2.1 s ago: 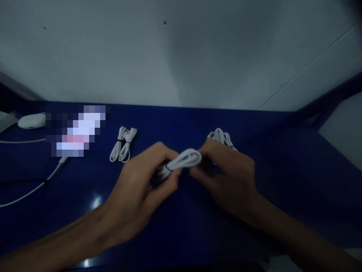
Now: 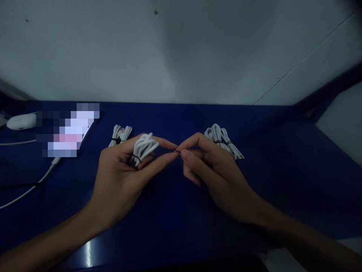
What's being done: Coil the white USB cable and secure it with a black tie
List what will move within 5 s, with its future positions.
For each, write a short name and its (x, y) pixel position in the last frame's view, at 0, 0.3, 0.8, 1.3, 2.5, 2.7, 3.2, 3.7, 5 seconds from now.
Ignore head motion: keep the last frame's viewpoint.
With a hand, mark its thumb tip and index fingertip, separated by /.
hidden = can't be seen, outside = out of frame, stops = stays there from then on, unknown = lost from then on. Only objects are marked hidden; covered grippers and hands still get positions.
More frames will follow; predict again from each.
coiled white USB cable: (144, 149) (142, 153) (141, 144) (137, 141) (134, 143) (135, 142) (132, 141) (136, 138) (140, 138)
black twist tie: (177, 152) (176, 153) (175, 153) (174, 148) (172, 148) (172, 152) (169, 146) (183, 113) (239, 116)
left hand: (177, 156)/(176, 149) (172, 153)/(174, 150) (169, 150)/(169, 158) (171, 143)/(166, 151) (168, 146)/(161, 151) (168, 147)/(162, 153) (167, 145)/(161, 153) (158, 137)/(159, 138) (158, 139)/(161, 141)
right hand: (180, 152)/(178, 162) (176, 156)/(178, 164) (177, 154)/(181, 160) (177, 153)/(181, 153) (181, 149)/(177, 153) (183, 149)/(179, 156) (182, 146)/(176, 152) (186, 111)/(186, 114) (240, 116)/(243, 118)

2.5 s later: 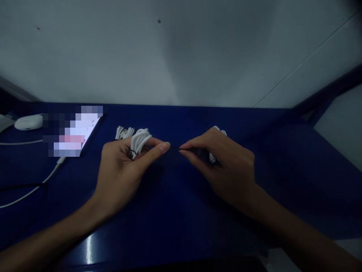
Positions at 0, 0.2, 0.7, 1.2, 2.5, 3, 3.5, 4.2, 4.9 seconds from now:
coiled white USB cable: (139, 143) (139, 142) (137, 141) (140, 138) (143, 139) (144, 140) (145, 140) (158, 143) (161, 144)
black twist tie: (175, 147) (175, 151) (172, 146) (184, 115) (239, 119) (261, 125) hidden hidden hidden
left hand: (171, 145)/(164, 151) (171, 147)/(165, 153) (170, 145)/(164, 153) (161, 137)/(162, 138) (161, 139)/(163, 141) (163, 142)/(164, 142) (154, 130)/(164, 131) (146, 131)/(178, 135) (144, 135)/(175, 135)
right hand: (184, 149)/(180, 152) (185, 148)/(181, 155) (184, 146)/(179, 151) (188, 113)/(187, 116) (240, 118)/(243, 121) (265, 124)/(265, 127) (258, 102)/(255, 110) (160, 151)/(164, 153) (164, 149)/(163, 149)

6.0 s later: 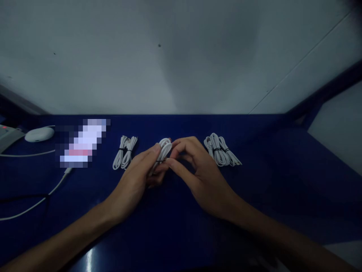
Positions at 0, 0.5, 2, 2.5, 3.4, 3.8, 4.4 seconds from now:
coiled white USB cable: (162, 154) (169, 162) (160, 154) (166, 156) (169, 148) (170, 150) (169, 158)
left hand: (164, 143)/(166, 165) (169, 145)/(179, 138) (162, 141)/(165, 161) (164, 147)/(176, 162) (170, 148)/(165, 162) (172, 153)/(169, 164) (172, 149)/(174, 146)
right hand: (170, 160)/(170, 164) (167, 176)/(159, 172) (168, 162)/(171, 166) (174, 155)/(180, 161) (172, 159)/(178, 164) (169, 163)/(171, 167) (176, 162)/(173, 173)

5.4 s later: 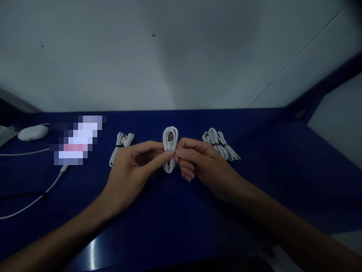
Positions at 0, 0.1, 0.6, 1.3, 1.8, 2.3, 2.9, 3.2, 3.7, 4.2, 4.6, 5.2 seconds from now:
coiled white USB cable: (170, 150) (169, 150) (168, 155) (176, 148) (171, 148) (177, 157) (170, 148) (168, 145) (169, 146) (171, 154) (169, 151) (165, 149)
left hand: (177, 154)/(178, 151) (176, 153)/(177, 152) (173, 151)/(177, 156) (171, 158)/(174, 151) (167, 147)/(165, 123) (168, 159)/(179, 150) (173, 154)/(171, 148) (171, 151)/(170, 145) (161, 147)/(165, 124) (167, 158)/(176, 147) (172, 151)/(177, 148) (169, 148)/(173, 140)
right hand: (174, 150)/(179, 163) (173, 150)/(178, 163) (175, 152)/(176, 166) (175, 149)/(180, 161) (177, 147)/(182, 161) (174, 150)/(177, 162) (179, 149)/(177, 160) (178, 148)/(177, 152) (176, 147)/(178, 152) (173, 151)/(176, 154) (177, 149)/(177, 154) (173, 149)/(172, 149)

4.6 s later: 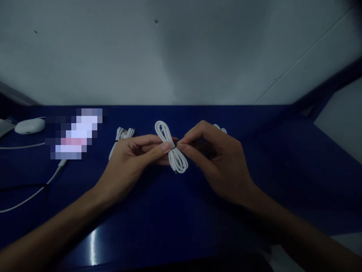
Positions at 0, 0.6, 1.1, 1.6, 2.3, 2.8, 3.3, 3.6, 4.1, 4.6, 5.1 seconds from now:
coiled white USB cable: (171, 147) (167, 144) (166, 137) (177, 156) (170, 155) (172, 159) (172, 160) (173, 159) (172, 162) (166, 153) (166, 156)
left hand: (175, 147)/(179, 144) (171, 143)/(175, 136) (170, 144)/(164, 139) (173, 144)/(181, 147) (179, 157)/(177, 148) (181, 159)/(181, 149) (181, 158)/(181, 150) (182, 159)/(181, 151) (183, 164)/(180, 154) (174, 144)/(179, 144) (170, 142)/(181, 148)
right hand: (180, 145)/(180, 150) (175, 145)/(175, 145) (178, 140)/(176, 129) (183, 144)/(177, 140) (178, 149)/(172, 139) (173, 153)/(177, 148) (173, 151)/(179, 150) (172, 152)/(181, 151) (174, 154)/(174, 144) (176, 148)/(178, 143) (177, 154)/(175, 153)

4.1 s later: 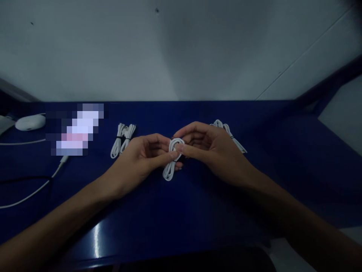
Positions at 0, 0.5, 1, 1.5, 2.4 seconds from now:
coiled white USB cable: (173, 157) (167, 149) (167, 152) (171, 149) (175, 144)
left hand: (184, 160)/(181, 149) (175, 140)/(180, 140) (171, 138)/(182, 144) (175, 142)/(183, 141) (179, 149)/(181, 135)
right hand: (175, 150)/(174, 139) (177, 143)/(179, 139) (178, 149)/(176, 149) (179, 144)/(182, 148) (183, 136)/(185, 143)

